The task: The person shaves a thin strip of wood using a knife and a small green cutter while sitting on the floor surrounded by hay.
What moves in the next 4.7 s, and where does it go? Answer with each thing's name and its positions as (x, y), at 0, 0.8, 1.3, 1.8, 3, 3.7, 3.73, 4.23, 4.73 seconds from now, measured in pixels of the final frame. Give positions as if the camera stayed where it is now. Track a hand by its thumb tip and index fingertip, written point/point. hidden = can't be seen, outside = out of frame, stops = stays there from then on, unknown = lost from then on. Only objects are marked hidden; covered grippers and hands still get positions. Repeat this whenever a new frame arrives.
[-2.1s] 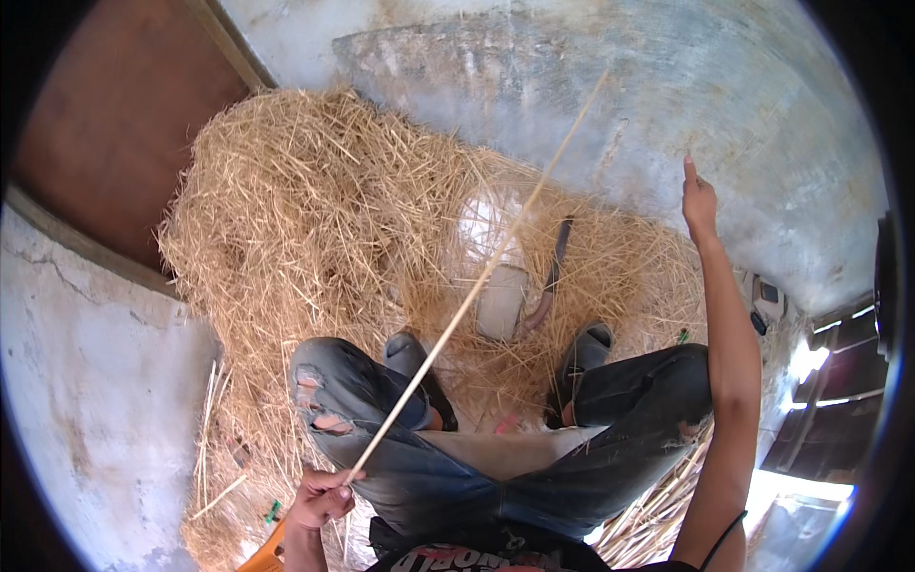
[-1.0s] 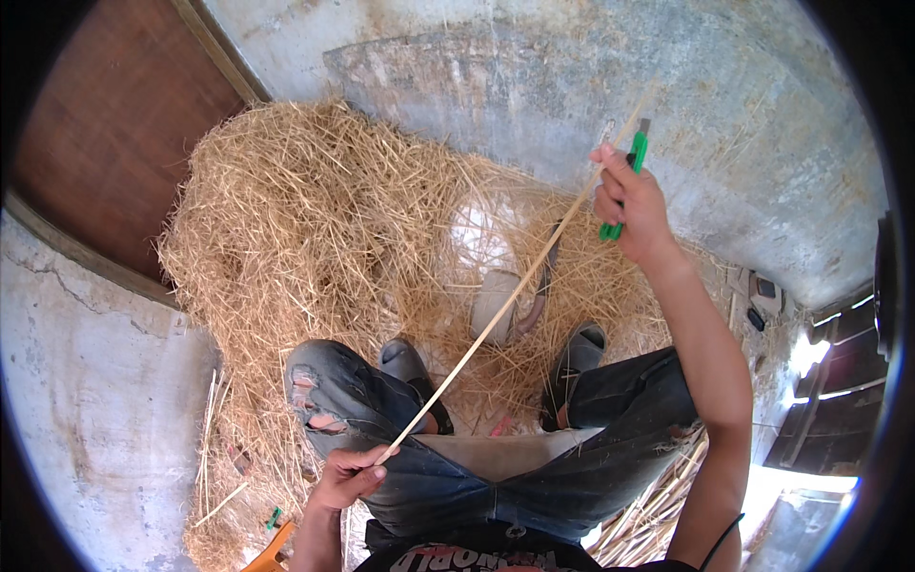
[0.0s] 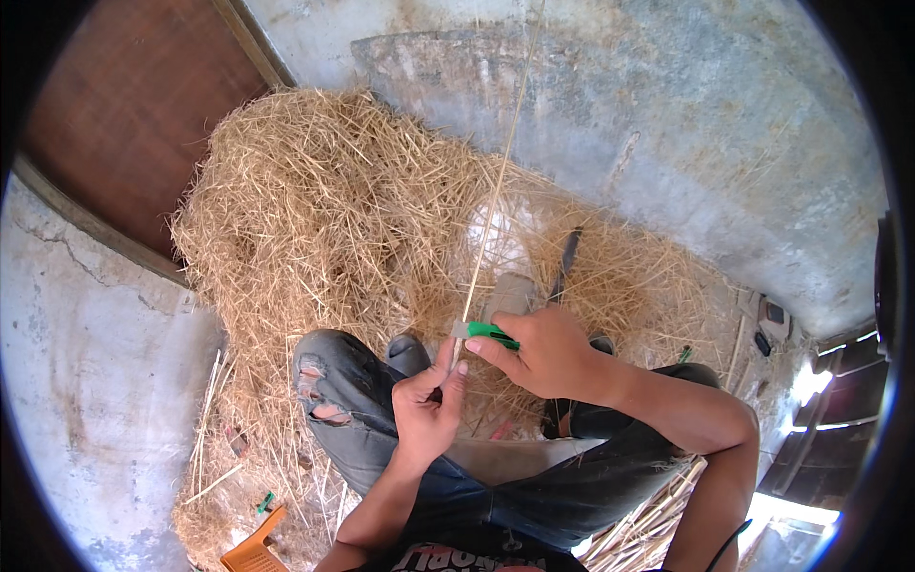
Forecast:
thin bamboo strip: (497, 189) (254, 348) hidden hidden hidden hidden hidden hidden hidden
green utility cutter: (489, 333) (665, 179) (699, 206) (675, 452) (636, 433) (672, 406) (676, 403) (782, 411) hidden
wide bamboo slat: hidden hidden hidden hidden (620, 460) (640, 459) (642, 455) (696, 463) (774, 383)
left hand: (459, 369)/(451, 338) (275, 427)/(272, 404) (290, 538)/(271, 534) (322, 473)/(309, 464) (353, 445)/(341, 426) (342, 437)/(332, 419) (340, 435)/(330, 417) (285, 382)/(292, 372) (287, 366)/(276, 347)
right hand: (478, 350)/(503, 340) (671, 171)/(670, 210) (686, 205)/(699, 227) (658, 449)/(676, 457) (626, 434)/(640, 434) (661, 407)/(672, 408) (668, 406)/(678, 407) (777, 398)/(772, 401) unknown

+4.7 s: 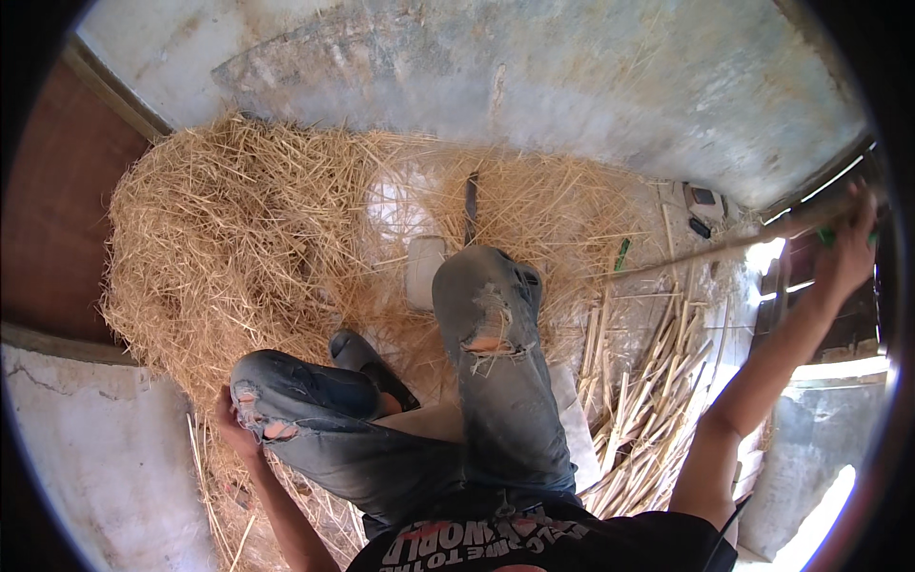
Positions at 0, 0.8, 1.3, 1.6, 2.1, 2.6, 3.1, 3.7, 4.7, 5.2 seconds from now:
green utility cutter: (846, 236) (369, 17) (395, 8) outside (493, 255) stops
wide bamboo slat: (715, 253) (300, 157) (340, 167) (370, 177) (347, 167) (392, 172) (316, 183) (233, 212) (276, 187) (284, 206)
machete with wooden handle: (470, 212) (470, 212) (470, 212) (470, 212) (470, 212) (470, 212) (470, 212) (465, 221) (485, 187) (437, 215)
left hand: (237, 403)/(222, 389) (337, 222)/(318, 183) (392, 272)/(398, 244) (371, 248)/(383, 235) (350, 222)/(352, 207) (376, 237)/(355, 210) (226, 232)/(237, 217) (227, 209)/(233, 197) (294, 185)/(294, 178) (246, 93)/(270, 84)
right hand: (851, 206)/(854, 180) (261, 86)/(317, 66) outside/(307, 14) outside (496, 192)/(506, 196) (426, 109)/(426, 119) (437, 120)/(419, 136) (450, 275)/(463, 263) (486, 219)/(500, 209) (458, 269)/(462, 253)

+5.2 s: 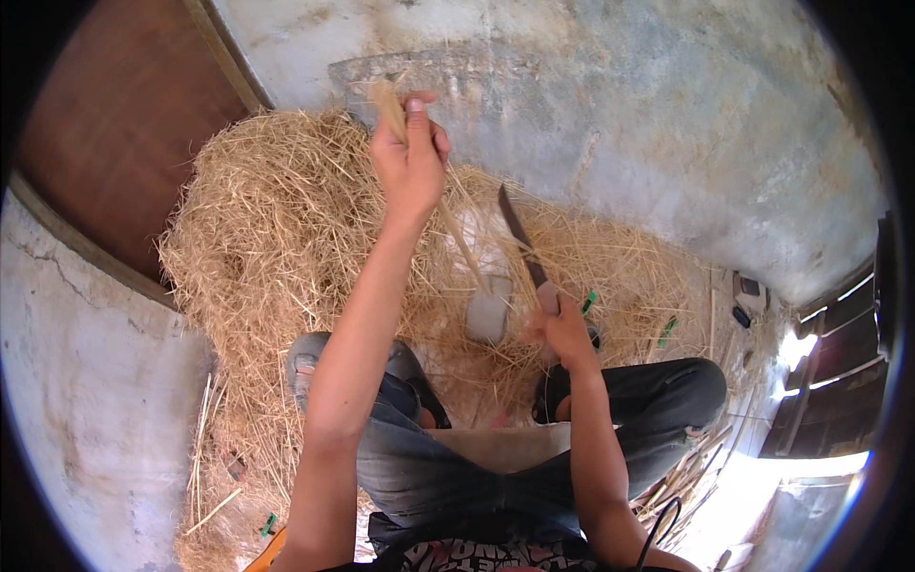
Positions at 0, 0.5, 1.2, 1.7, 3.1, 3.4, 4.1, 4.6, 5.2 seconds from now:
machete with wooden handle: (528, 257) (486, 277) (500, 311) (497, 286) (675, 183) (485, 288) (656, 179) (529, 301) (636, 178)
left hand: (419, 103)/(436, 102) (403, 101)/(420, 104) (427, 91)/(436, 91) (419, 95)/(430, 97) (431, 97)/(439, 96) (411, 89)/(420, 85) (425, 90)/(429, 90) (401, 98)/(409, 97) (424, 92)/(444, 101)
right hand: (537, 309)/(542, 296) (498, 344)/(502, 341) (516, 361)/(515, 375) (513, 341)/(512, 353) (589, 273)/(573, 285) (505, 348)/(511, 356) (588, 272)/(570, 280) (534, 359)/(531, 379) (596, 258)/(572, 282)

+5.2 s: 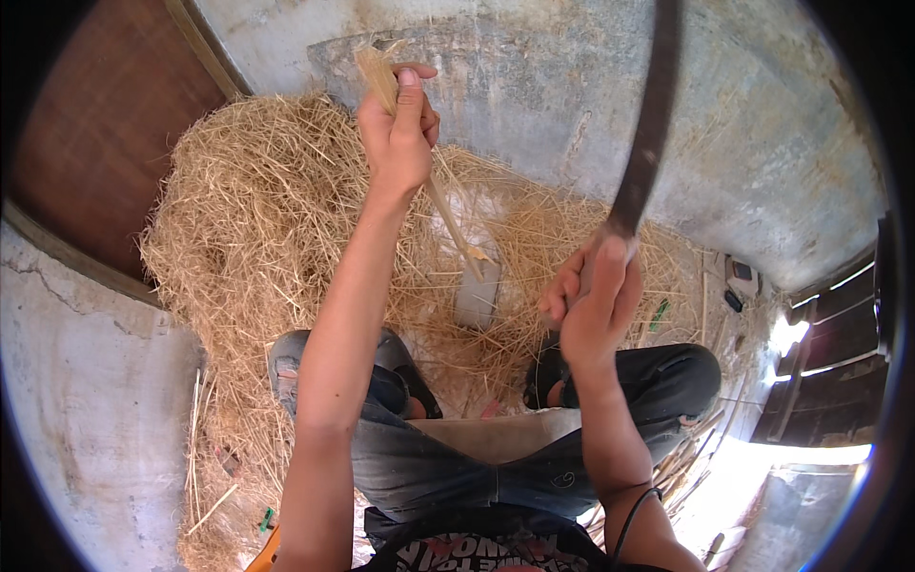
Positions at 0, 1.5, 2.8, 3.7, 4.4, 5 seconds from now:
wide bamboo slat: (433, 193) (422, 197) (438, 190) (422, 198) (438, 215) (473, 222)
machete with wooden handle: (640, 164) (496, 258) (506, 300) (509, 266) (594, 168) (591, 191)
left hand: (409, 69)/(431, 78) (393, 76)/(410, 83) (390, 63)/(429, 76) (368, 84)/(397, 92) (402, 67)/(408, 82) (466, 54)/(462, 77)
right hand: (596, 249)/(570, 273) (510, 316)/(506, 340) (501, 332)/(499, 336) (515, 321)/(509, 338) (572, 252)/(549, 278) (554, 295)/(538, 309)

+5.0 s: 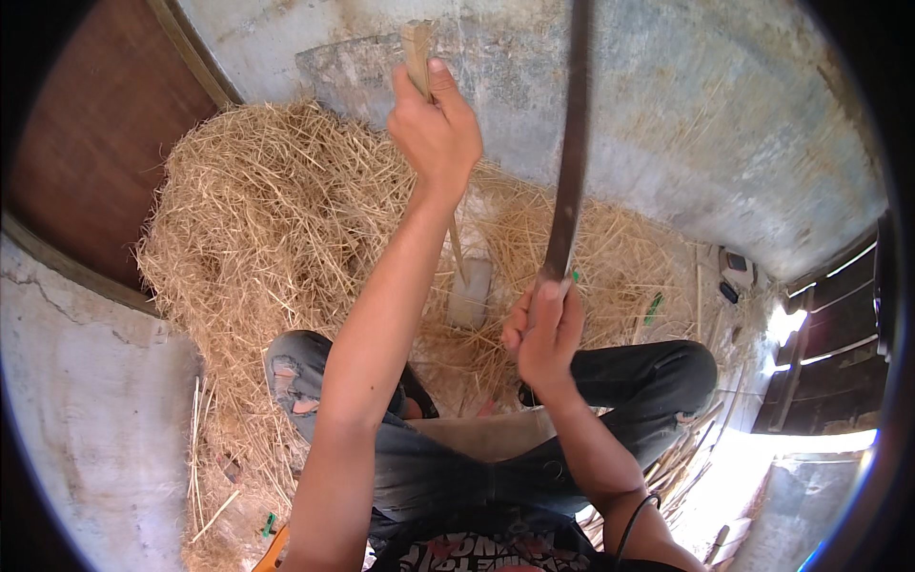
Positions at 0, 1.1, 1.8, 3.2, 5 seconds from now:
wide bamboo slat: (452, 222) (420, 202) (435, 204) (422, 200) (403, 239)
machete with wooden handle: (570, 186) (603, 181) (474, 289) (503, 232) (617, 204)
left hand: (437, 57)/(437, 79) (382, 64)/(385, 75) (403, 59)/(407, 70) (384, 64)/(387, 73) (197, 285)/(218, 267)
right hand: (536, 291)/(522, 305) (556, 284)/(537, 307) (482, 341)/(481, 359) (482, 317)/(477, 330) (565, 199)/(572, 205)

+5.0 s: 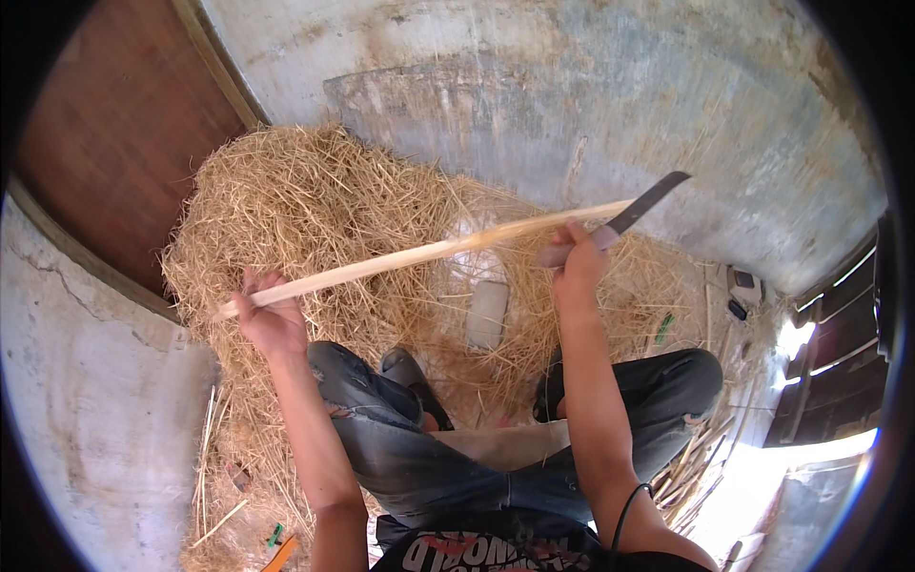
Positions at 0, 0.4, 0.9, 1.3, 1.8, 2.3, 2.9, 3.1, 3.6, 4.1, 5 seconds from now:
wide bamboo slat: (429, 253) (562, 211) (492, 247) (378, 236) (407, 210) (420, 188) (413, 192) (413, 200) (423, 195) (400, 205) (395, 203)
machete with wooden handle: (622, 222) (698, 204) (579, 203) (634, 202) (530, 239) (492, 324) (505, 314) (489, 326) (498, 334) (539, 211) (487, 328)
left hand: (231, 287)/(252, 272) (443, 283)/(425, 252) (513, 269)/(520, 251) (334, 198)/(346, 182) (391, 181)/(408, 178) (420, 160)/(431, 170) (404, 162)/(414, 173) (404, 160)/(417, 172) (408, 159)/(419, 173) (378, 175)/(395, 184) (376, 169)/(395, 184)
right hand: (574, 219)/(580, 224) (594, 209)/(615, 216) (537, 244)/(547, 246) (571, 278)/(584, 272) (526, 306)/(528, 322) (499, 352)/(501, 373) (504, 332)/(500, 342) (501, 342)/(497, 366) (500, 348)/(500, 365) (520, 277)/(510, 299) (499, 360)/(502, 384)

